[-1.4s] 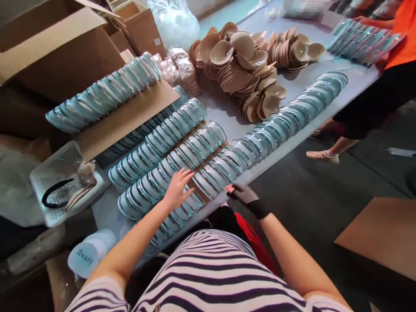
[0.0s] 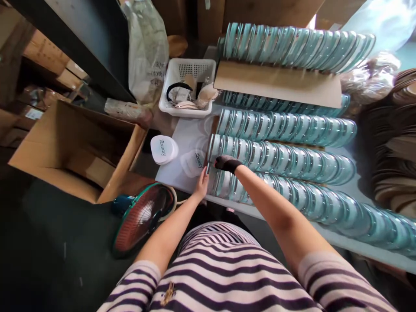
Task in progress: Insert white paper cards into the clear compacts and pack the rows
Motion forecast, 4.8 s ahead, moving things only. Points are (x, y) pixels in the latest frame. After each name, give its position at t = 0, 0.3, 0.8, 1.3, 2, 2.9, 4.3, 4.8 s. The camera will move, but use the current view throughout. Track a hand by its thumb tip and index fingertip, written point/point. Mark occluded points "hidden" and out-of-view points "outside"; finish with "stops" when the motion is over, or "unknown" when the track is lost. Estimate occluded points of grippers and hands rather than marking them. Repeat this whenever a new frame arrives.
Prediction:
row of clear teal compacts: (276, 192) (268, 194) (268, 193) (274, 194) (270, 193) (271, 193) (266, 193) (268, 192)
left hand: (207, 173)/(207, 166) (208, 172)/(209, 165) (207, 171)/(207, 164) (222, 185)/(224, 176) (222, 184)/(224, 175) (235, 190)/(237, 176) (248, 195)/(251, 181) (247, 195)/(251, 181)
right hand: (215, 166)/(217, 166) (211, 166)/(211, 166) (207, 198)/(208, 197) (229, 169)/(230, 169) (222, 196)/(224, 194) (238, 174)/(238, 171) (253, 176)/(253, 175) (251, 202)/(250, 200)

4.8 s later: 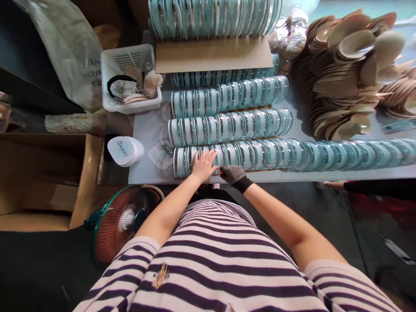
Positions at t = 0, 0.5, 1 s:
left hand: (216, 167)/(217, 153) (220, 168)/(220, 153) (227, 167)/(228, 154)
right hand: (222, 171)/(222, 171) (232, 157)/(232, 157) (227, 147)/(227, 148)

